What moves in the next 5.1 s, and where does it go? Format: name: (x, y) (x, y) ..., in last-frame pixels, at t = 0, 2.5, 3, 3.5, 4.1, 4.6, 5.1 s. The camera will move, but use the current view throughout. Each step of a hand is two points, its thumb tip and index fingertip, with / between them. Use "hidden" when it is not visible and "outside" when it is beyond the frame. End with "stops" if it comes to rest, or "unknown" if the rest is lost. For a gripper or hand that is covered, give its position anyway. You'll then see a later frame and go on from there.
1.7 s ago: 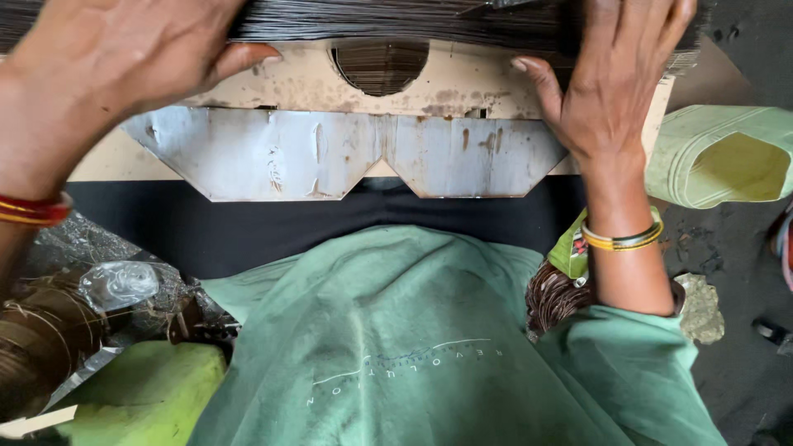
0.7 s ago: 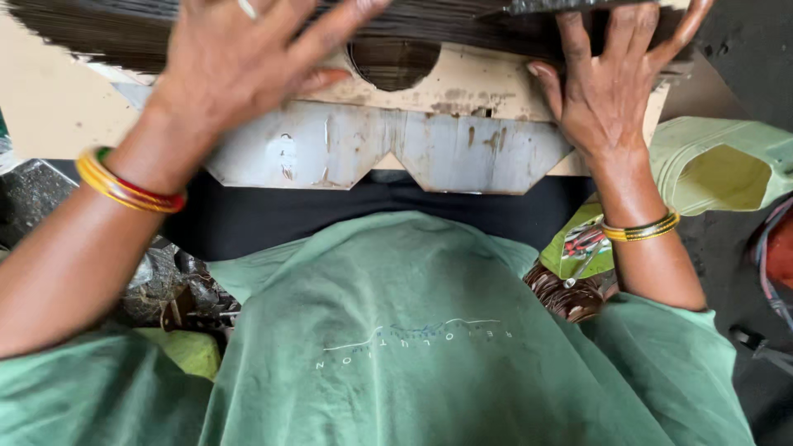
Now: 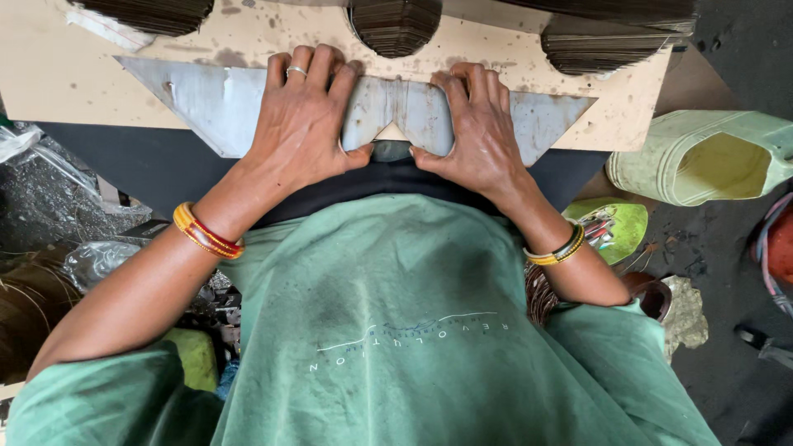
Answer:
thin notched steel lamination sheet: (392, 105) (490, 3) (484, 31) (488, 14) outside outside (419, 2)
left hand: (366, 153)/(350, 69) (392, 25)/(407, 4) (385, 50)/(405, 28) (392, 45)/(406, 23) (397, 17)/outside outside outside

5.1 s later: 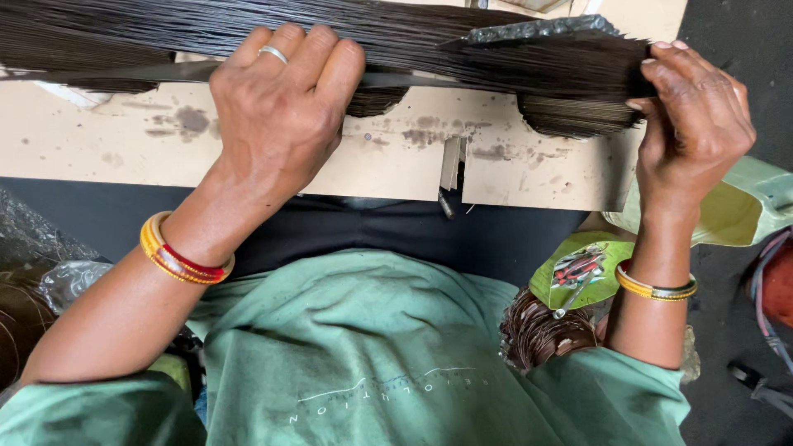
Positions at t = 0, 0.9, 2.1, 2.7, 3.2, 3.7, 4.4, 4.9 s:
left hand: (321, 77)/(328, 76) (294, 69)/outside unknown
right hand: (645, 110)/(653, 86) (555, 109)/(540, 55) outside unknown

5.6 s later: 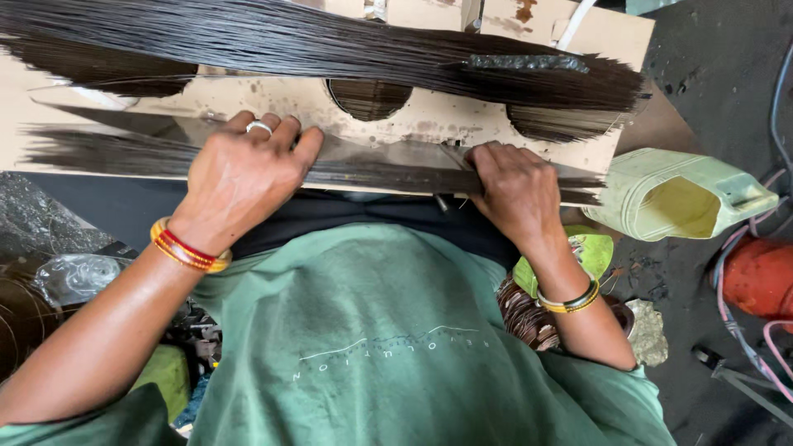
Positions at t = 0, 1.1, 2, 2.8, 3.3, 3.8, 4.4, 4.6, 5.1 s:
stack of notched steel laminations: (365, 171) (372, 170) (380, 167) (359, 190) stops
thin notched steel lamination sheet: hidden hidden (378, 157) (319, 190) hidden hidden hidden hidden hidden
thin notched steel lamination sheet: hidden hidden hidden hidden (342, 191) (342, 191) (358, 197) (366, 197) (368, 189)
left hand: (292, 153)/(294, 143) (316, 202)/(279, 153) (352, 213)/(356, 130) (353, 210)/(403, 161) unknown
right hand: (469, 188)/(481, 164) (462, 210)/(472, 153) (441, 203)/(452, 149) (543, 263)/(627, 246) (395, 176)/(422, 120) (398, 181)/(413, 126) (398, 204)/(416, 146) (399, 201)/(416, 148) (408, 185)/(415, 139)

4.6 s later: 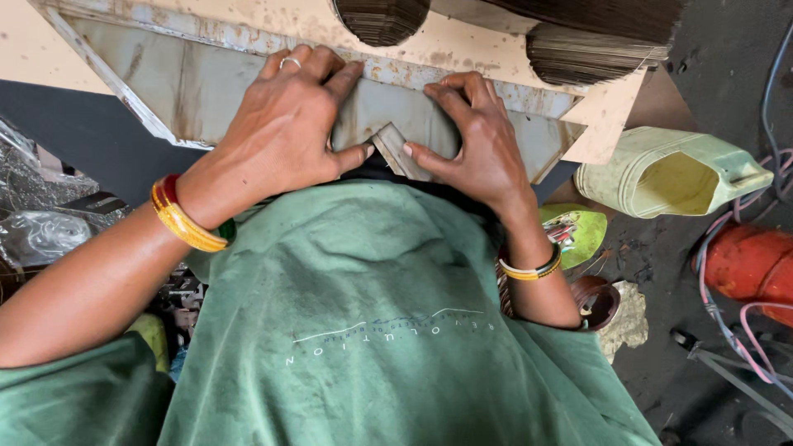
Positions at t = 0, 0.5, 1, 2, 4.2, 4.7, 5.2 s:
thin notched steel lamination sheet: (390, 105) (390, 101) (389, 103) (325, 92) outside (412, 3) hidden
left hand: (362, 155)/(352, 66) (364, 136)/(350, 65) (352, 160)/(355, 66) (344, 127)/(389, 75) unknown
right hand: (408, 152)/(430, 90) (418, 134)/(428, 81) (406, 157)/(425, 83) (414, 146)/(463, 110) (396, 30)/outside (477, 22)/(493, 30) (474, 14)/outside

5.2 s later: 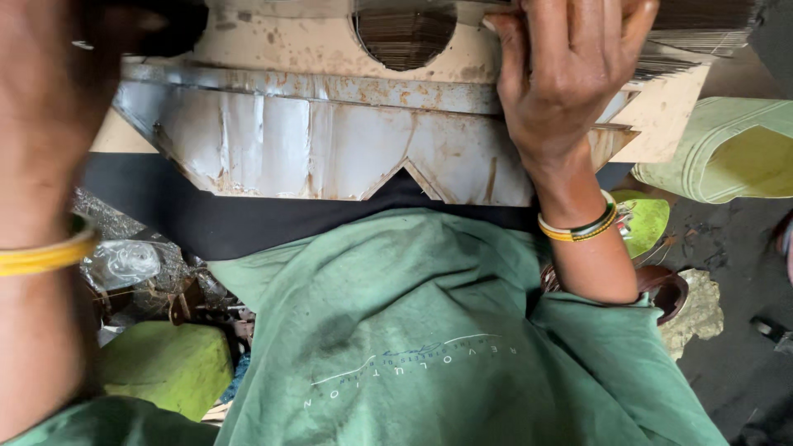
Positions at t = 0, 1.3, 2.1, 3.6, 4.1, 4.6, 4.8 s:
knife with black taped handle: hidden (701, 119) (521, 102) outside outside hidden hidden
left hand: (146, 48)/(119, 13) outside outside unknown
right hand: (510, 26)/(531, 8) (644, 62)/(668, 56) (502, 122)/(509, 103) (535, 30)/outside (557, 33)/(543, 2) (532, 74)/outside (439, 181)/(463, 95)

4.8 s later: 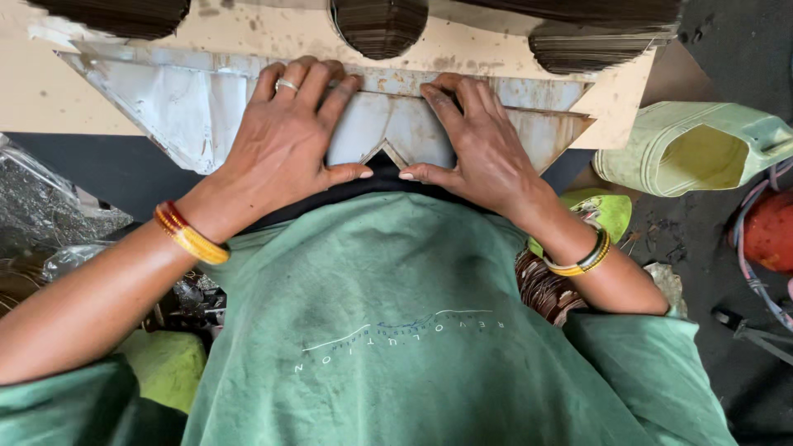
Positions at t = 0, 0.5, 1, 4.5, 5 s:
thin notched steel lamination sheet: (387, 118) (385, 112) (388, 112) (458, 73) (466, 73)
left hand: (365, 170)/(353, 77) (359, 162)/(343, 81) (361, 165)/(347, 79) (420, 26)/outside (416, 29)/outside

